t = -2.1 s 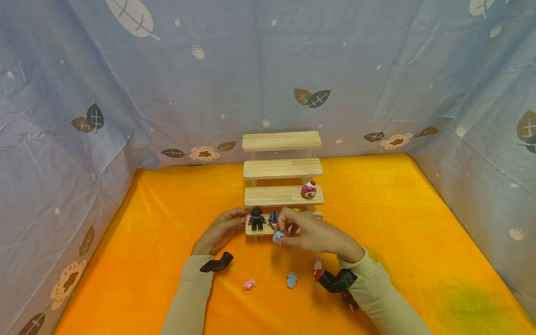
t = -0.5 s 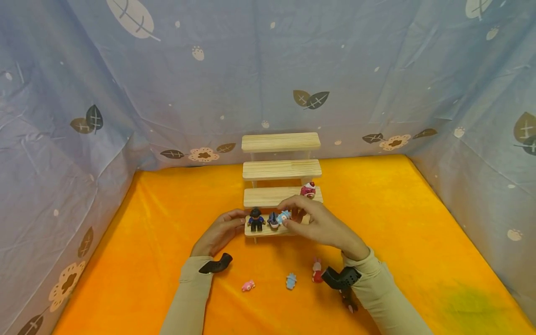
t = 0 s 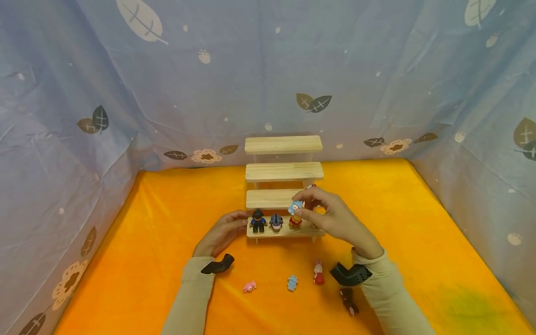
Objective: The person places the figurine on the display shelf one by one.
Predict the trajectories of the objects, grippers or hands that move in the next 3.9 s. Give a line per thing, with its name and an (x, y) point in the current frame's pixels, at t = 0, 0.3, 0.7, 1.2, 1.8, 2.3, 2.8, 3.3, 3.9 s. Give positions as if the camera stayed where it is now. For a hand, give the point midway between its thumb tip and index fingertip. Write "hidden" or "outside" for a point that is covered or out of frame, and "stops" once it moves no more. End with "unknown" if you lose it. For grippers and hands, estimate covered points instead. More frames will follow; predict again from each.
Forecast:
small light blue figurine: (296, 207) (301, 193) (304, 183) (301, 182) (296, 185) (294, 188) (294, 190) stops
right hand: (296, 208) (302, 195) (306, 183) (303, 183) (296, 185) (293, 188) (293, 192) stops

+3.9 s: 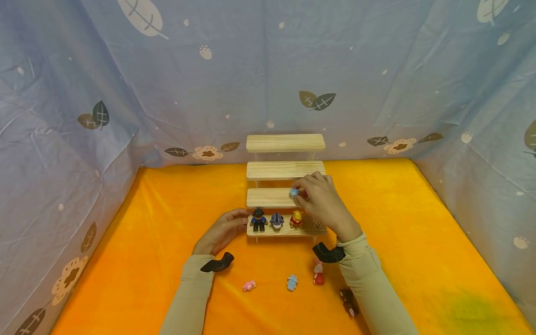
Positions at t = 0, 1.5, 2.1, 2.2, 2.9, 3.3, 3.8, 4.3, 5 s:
small pink figurine: (249, 286) (249, 286) (249, 286) (249, 286) (249, 286) (249, 286) (248, 287) (247, 282) (240, 275)
right hand: (294, 193) (267, 232) (255, 254) (255, 255) (244, 268) (242, 286) (246, 290) (245, 288) (238, 281)

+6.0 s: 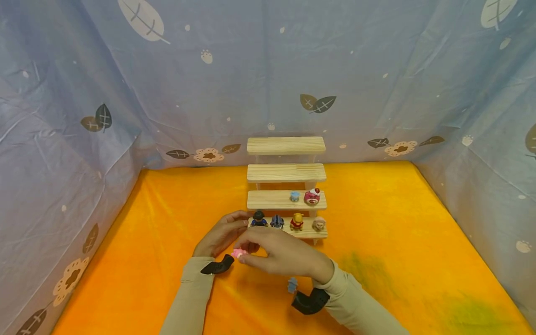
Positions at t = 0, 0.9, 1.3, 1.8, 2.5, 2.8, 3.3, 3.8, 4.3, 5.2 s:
small pink figurine: (239, 253) (252, 225) (258, 221) (274, 204) (283, 191) (284, 188) (281, 192) (279, 195) stops
right hand: (238, 258) (249, 228) (256, 224) (274, 209) (282, 194) (284, 191) (280, 195) (279, 198) (278, 199) (281, 194)

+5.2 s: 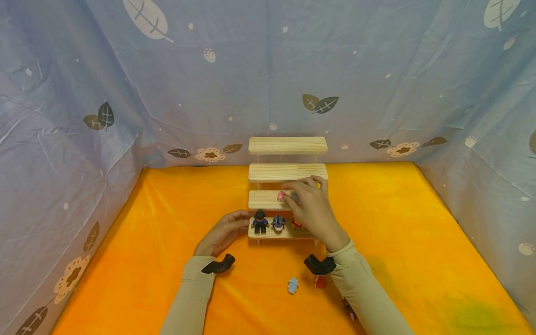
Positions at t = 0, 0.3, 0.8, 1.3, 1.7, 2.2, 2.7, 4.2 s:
right hand: (283, 194) (289, 190) (306, 204) (319, 229) (319, 245) (318, 253) (313, 261) (317, 268)

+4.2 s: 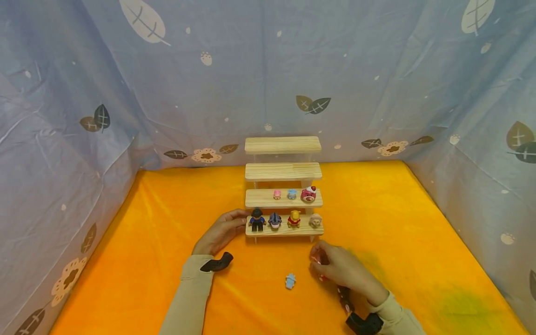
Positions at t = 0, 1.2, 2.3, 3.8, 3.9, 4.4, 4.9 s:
pink and red Piglet figurine: (319, 271) (312, 269) (297, 246) (276, 201) (275, 198) (268, 182) (261, 176)
right hand: (312, 263) (306, 265) (293, 239) (277, 192) (276, 189) (267, 172) (259, 164)

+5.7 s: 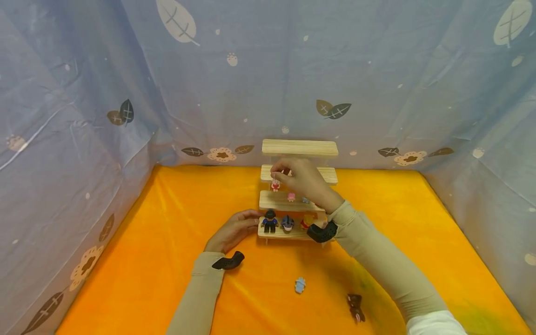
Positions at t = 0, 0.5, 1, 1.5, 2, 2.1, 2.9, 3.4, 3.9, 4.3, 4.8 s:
pink and red Piglet figurine: (276, 183) (274, 190) stops
right hand: (273, 175) (271, 181) (270, 184) (270, 187) (269, 188) (270, 188) (285, 191) (288, 229) (295, 252) (297, 269) (294, 286)

